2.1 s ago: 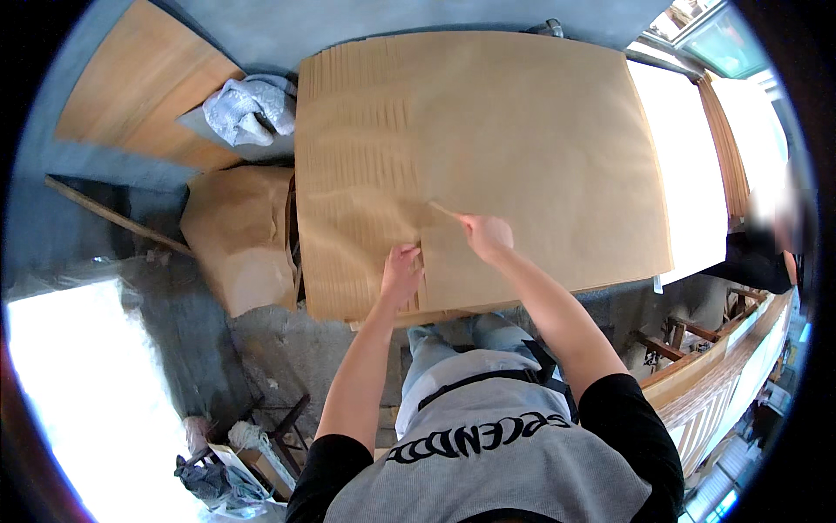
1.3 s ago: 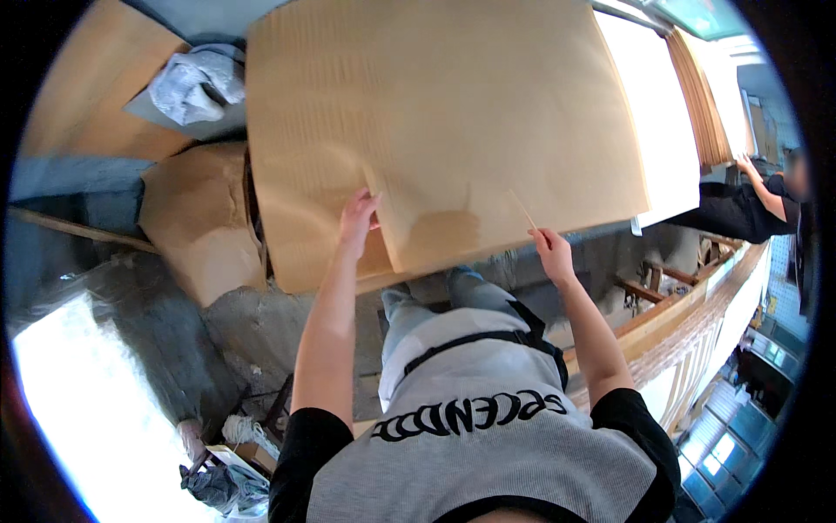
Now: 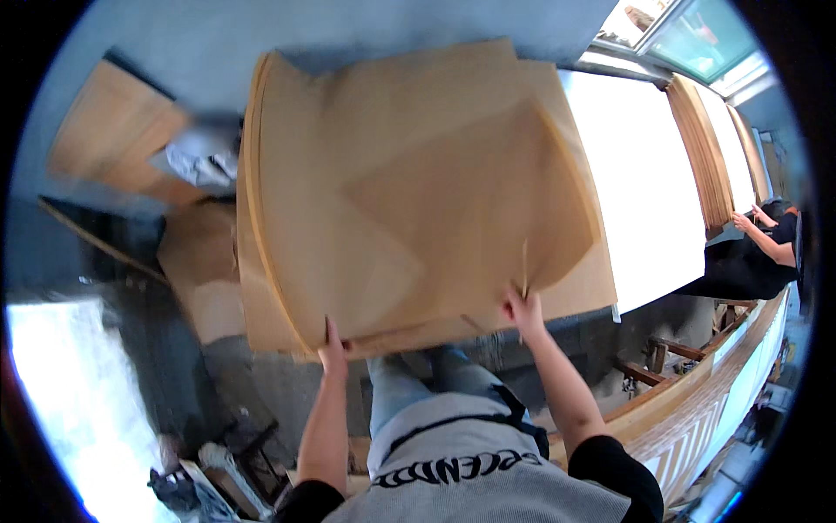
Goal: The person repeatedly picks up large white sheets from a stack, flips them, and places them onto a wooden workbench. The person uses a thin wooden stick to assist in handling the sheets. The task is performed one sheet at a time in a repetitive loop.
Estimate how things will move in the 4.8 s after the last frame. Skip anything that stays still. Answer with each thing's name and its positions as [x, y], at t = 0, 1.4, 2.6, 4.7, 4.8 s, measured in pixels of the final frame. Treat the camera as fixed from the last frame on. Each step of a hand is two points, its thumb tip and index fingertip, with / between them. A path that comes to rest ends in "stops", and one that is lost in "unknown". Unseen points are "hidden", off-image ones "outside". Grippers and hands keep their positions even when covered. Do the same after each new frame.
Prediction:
thin wooden stick: [525, 272] [525, 339] [649, 301] hidden hidden
bunch of brown paper sheets: [418, 209] [420, 233] [437, 213] [436, 338] [433, 341]
large white sheet: [636, 186] [636, 186] [645, 192] [409, 207] [407, 209]
left hand: [331, 320]/[338, 324] [368, 343]/[376, 348] [343, 353]/[348, 358] [375, 352]/[379, 359] [375, 353]/[378, 358]
right hand: [511, 286]/[509, 301] [516, 335]/[511, 341] [664, 300]/[661, 295] [550, 268]/[553, 276] [554, 269]/[556, 277]

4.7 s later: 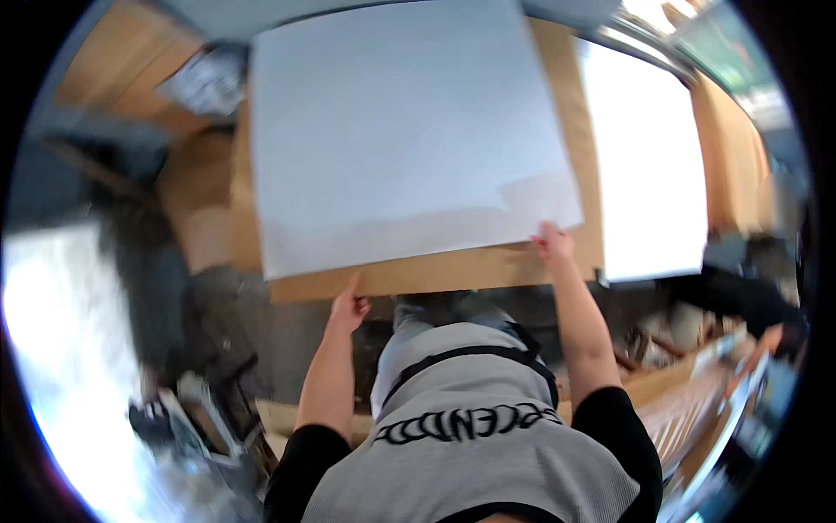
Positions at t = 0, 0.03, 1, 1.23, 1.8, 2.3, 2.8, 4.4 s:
thin wooden stick: hidden hidden [582, 305] [612, 281] [541, 295] [542, 290] [542, 278] hidden
bunch of brown paper sheets: [418, 273] [414, 276] [287, 227] [285, 218] [265, 174] [277, 154] [300, 150] outside
large white sheet: [408, 137] [405, 139] [410, 189] [423, 180] [451, 173] [457, 165] [465, 162] hidden
left hand: [355, 279]/[358, 287] [355, 280]/[357, 286] [314, 280]/[324, 283] [314, 278]/[322, 283] [302, 279]/[311, 285] [303, 276]/[313, 282] [293, 261]/[303, 266] unknown
right hand: [542, 222]/[544, 231] [546, 224]/[547, 232] [591, 265]/[590, 275] [604, 280]/[601, 281] [536, 284]/[528, 291] [535, 279]/[530, 289] [534, 272]/[528, 292] unknown

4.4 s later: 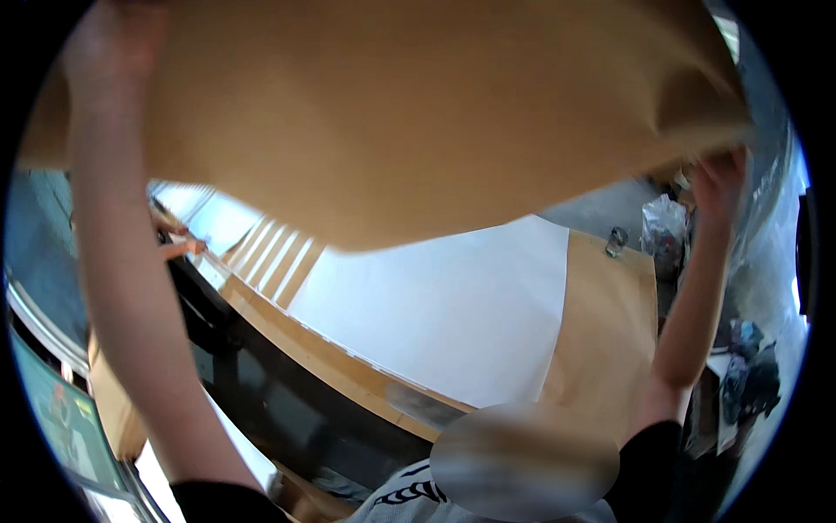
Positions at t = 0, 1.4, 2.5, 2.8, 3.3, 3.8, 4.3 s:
bunch of brown paper sheets: [392, 111] hidden [448, 387] [442, 388] hidden hidden hidden
large white sheet: hidden [462, 280] [453, 287] [452, 287] [470, 299] [482, 309] [494, 299]
right hand: [747, 149]/[741, 134] [554, 414]/[551, 411] [561, 416]/[556, 412] [558, 416]/[554, 411] [547, 417]/[548, 415] [537, 419]/[529, 421] [545, 424]/[540, 429]

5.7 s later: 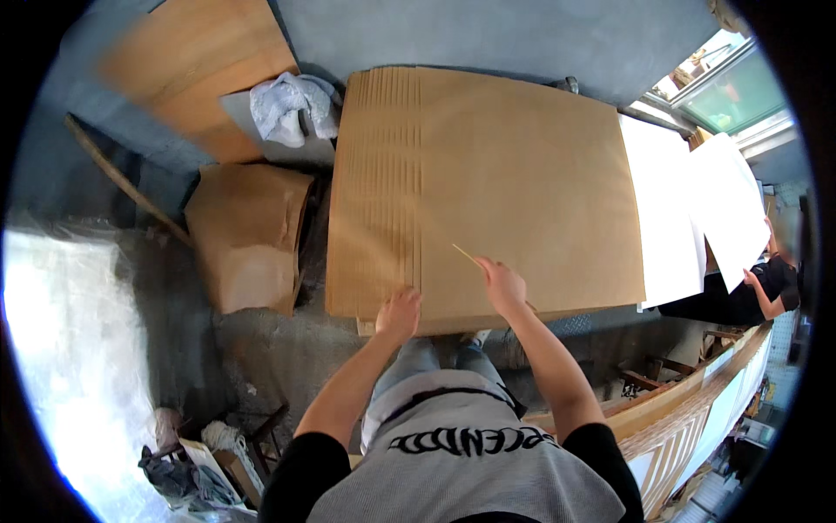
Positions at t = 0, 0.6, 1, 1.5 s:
thin wooden stick: [481, 265] [485, 204] [481, 214] [515, 313]
bunch of brown paper sheets: [529, 196] [529, 196] [529, 196] [525, 213]
left hand: [417, 313]/[421, 297] [411, 324]/[415, 294] [407, 310]/[405, 294] [404, 264]/[399, 257]
right hand: [489, 272]/[483, 262] [482, 205]/[471, 194] [481, 213]/[473, 204] [521, 322]/[520, 316]

